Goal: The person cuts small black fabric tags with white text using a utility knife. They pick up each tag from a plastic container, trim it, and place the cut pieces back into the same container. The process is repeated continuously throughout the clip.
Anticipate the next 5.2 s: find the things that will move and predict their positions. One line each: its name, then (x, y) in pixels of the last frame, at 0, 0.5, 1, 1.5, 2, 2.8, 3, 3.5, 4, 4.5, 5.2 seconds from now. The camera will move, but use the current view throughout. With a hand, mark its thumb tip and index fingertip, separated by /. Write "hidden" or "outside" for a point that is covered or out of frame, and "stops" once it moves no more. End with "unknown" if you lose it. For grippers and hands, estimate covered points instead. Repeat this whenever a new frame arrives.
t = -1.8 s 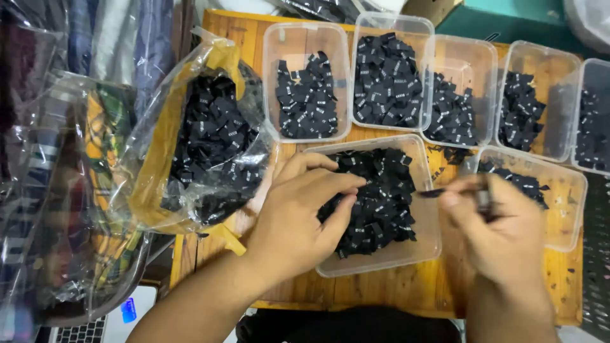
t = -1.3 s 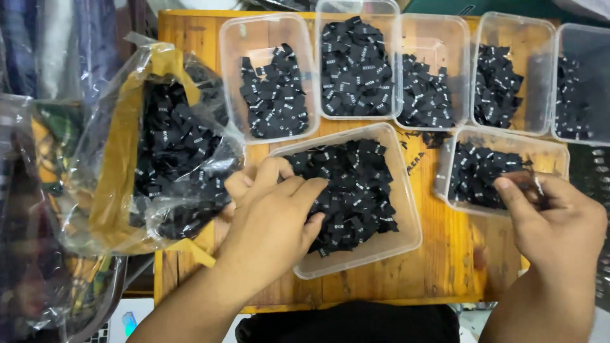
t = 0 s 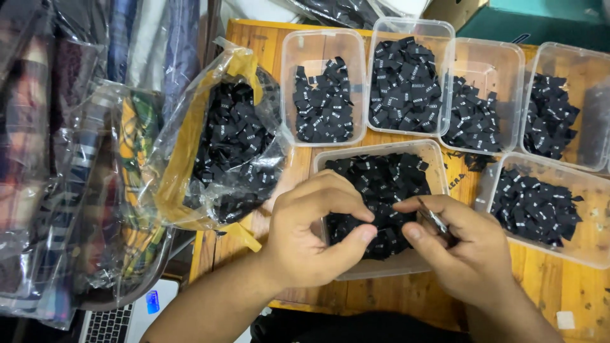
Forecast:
small metal thread snips: (434, 218) (412, 223) (401, 223) (399, 225) (398, 225) (399, 230) (399, 230) (427, 202) (439, 205) (452, 209) (566, 200)
black fabric size tag: (380, 218) (381, 210) (378, 213) (378, 215) (377, 216) (378, 220) (377, 220) (373, 199) (398, 193) (409, 198) (537, 201)
left hand: (373, 224)/(367, 218) (376, 218)/(373, 203) (372, 218)/(372, 213) (373, 218)/(373, 214) (374, 221)/(372, 213) (373, 225)/(371, 215) (371, 224)/(370, 217) (370, 211)/(376, 177) (368, 222)/(389, 190) (375, 233)/(402, 198) (345, 203)/(355, 179)
right hand: (408, 227)/(402, 208) (424, 234)/(404, 248) (401, 235)/(391, 233) (395, 238)/(390, 235) (394, 238)/(391, 237) (394, 239)/(395, 240) (393, 239)/(394, 241) (430, 210)/(416, 233) (415, 216)/(404, 213) (412, 216)/(407, 220) (536, 200)/(541, 204)

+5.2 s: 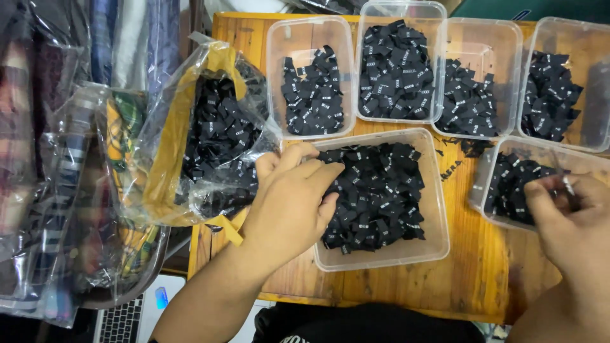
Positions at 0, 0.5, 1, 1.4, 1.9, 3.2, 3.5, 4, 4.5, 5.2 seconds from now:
small metal thread snips: (566, 182) (593, 184) (539, 205) (450, 200) (442, 200) (395, 209) stops
black fabric size tag: hidden hidden (398, 190) (402, 208) (397, 204) (374, 198) stops
left hand: (332, 194)/(342, 169) (329, 197)/(344, 200) (392, 192)/(395, 191) (396, 207)/(395, 208) (395, 206)/(391, 184) (371, 196)/(372, 199) (371, 197)/(375, 199) (371, 198)/(372, 201) stops
right hand: (535, 183)/(540, 187) (552, 176)/(553, 182) (495, 202)/(497, 183) (412, 211)/(405, 202) (407, 208)/(407, 212) (395, 223)/(386, 214) (392, 223)/(386, 217) stops

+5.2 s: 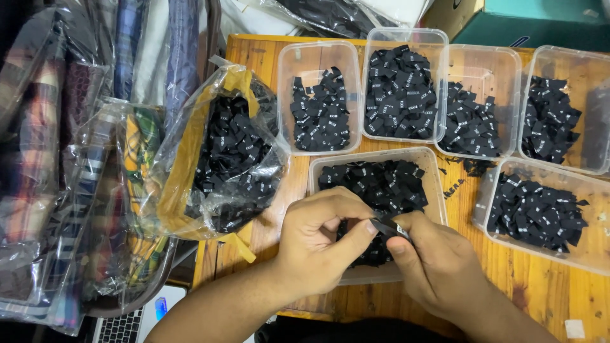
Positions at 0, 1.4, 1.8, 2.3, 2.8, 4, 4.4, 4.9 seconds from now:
small metal thread snips: (397, 230) (437, 216) (448, 215) (431, 215) (404, 223) (393, 224) stops
black fabric size tag: (376, 222) (392, 215) (403, 215) (389, 224) (372, 203) (373, 212) stops
left hand: (375, 220)/(376, 223) (369, 226)/(396, 203) (379, 235)/(417, 224) (383, 225)/(387, 218) (365, 209)/(370, 187) (367, 215)/(369, 212) (368, 215)/(371, 215) (368, 215)/(371, 218)
right hand: (395, 245)/(393, 234) (406, 229)/(401, 221) (410, 223)/(423, 248) (428, 225)/(409, 220) (406, 234)/(392, 237) (391, 236)/(380, 235) (391, 237)/(382, 236) (391, 237)/(388, 240)

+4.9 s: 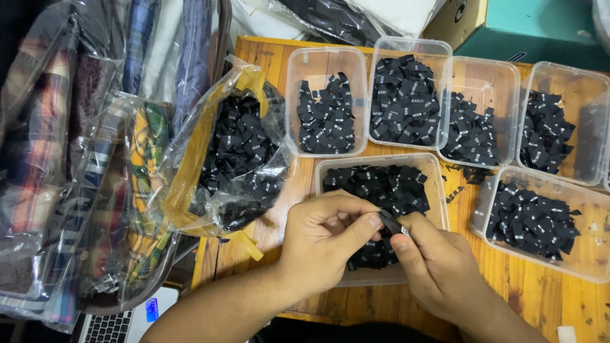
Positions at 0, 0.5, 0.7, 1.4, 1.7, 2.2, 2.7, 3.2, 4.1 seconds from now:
small metal thread snips: (400, 228) (401, 230) (401, 231) (401, 230) (401, 231) (428, 212) (434, 221) (462, 168) (492, 186)
black fabric size tag: (384, 215) (385, 219) (385, 219) (386, 220) (385, 220) (392, 217) (392, 217) (425, 172) hidden
left hand: (379, 217)/(381, 220) (380, 220)/(383, 222) (381, 221)/(384, 223) (384, 225)/(387, 225) (384, 225)/(387, 225) (385, 224)/(392, 214) (378, 216)/(393, 198) (360, 198)/(369, 181) (358, 192)/(372, 187)
right hand: (398, 240)/(393, 243) (398, 243)/(394, 241) (398, 243)/(392, 240) (397, 244)/(392, 242) (398, 242)/(391, 238) (423, 222)/(413, 240) (401, 228)/(402, 205) (428, 170)/(431, 182) (493, 191)/(492, 189)

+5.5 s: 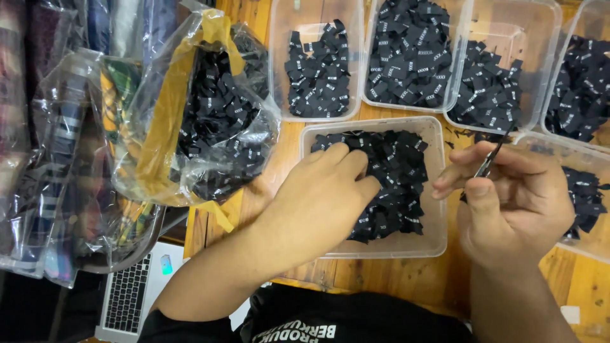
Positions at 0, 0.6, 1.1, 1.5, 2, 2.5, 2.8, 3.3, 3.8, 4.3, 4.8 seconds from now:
small metal thread snips: (488, 162) (467, 174) (443, 191) (426, 218) (433, 211) (424, 194) (427, 196) (415, 216) (408, 220) (404, 220) (402, 221)
black fabric size tag: hidden hidden (359, 191) (382, 200) (379, 204) (370, 175) (375, 197) (376, 203) (375, 212) stops
left hand: (350, 190)/(356, 198) (356, 194)/(356, 202) (366, 195)/(372, 195) (373, 205)/(376, 193) (379, 212)/(380, 207) (356, 193)/(367, 171) (368, 201)/(373, 194) (368, 206)/(373, 201) (369, 211)/(375, 210) (369, 215)/(374, 214) (369, 213)/(371, 218)
right hand: (476, 179)/(496, 158) (450, 190)/(475, 166) (421, 201)/(435, 168) (393, 211)/(396, 204) (398, 210)/(398, 209) (431, 207)/(424, 182) (433, 211)/(430, 189) (407, 229)/(405, 197) (400, 238)/(393, 198) (395, 234)/(386, 205) (395, 237)/(387, 208)

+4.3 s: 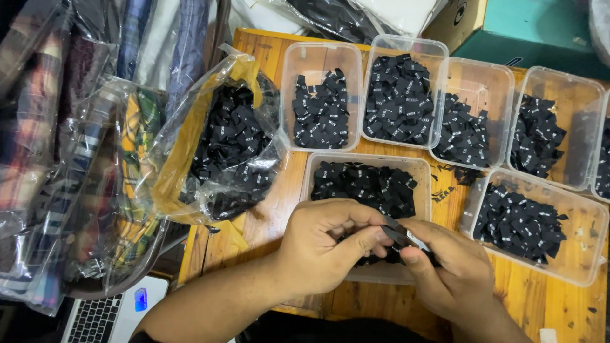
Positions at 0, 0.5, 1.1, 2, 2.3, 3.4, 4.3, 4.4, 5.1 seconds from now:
black fabric size tag: (387, 229) (387, 229) (386, 230) (385, 217) (381, 218) (384, 221) (385, 226) stops
left hand: (385, 232)/(389, 231) (385, 230)/(386, 235) (386, 232)/(385, 236) (376, 221)/(379, 220) (376, 220)/(379, 220) (375, 224)/(379, 221) (381, 227)/(383, 226) stops
right hand: (405, 251)/(393, 226) (406, 254)/(394, 229) (403, 253)/(394, 231) (414, 248)/(405, 221) (405, 248)/(395, 225) stops

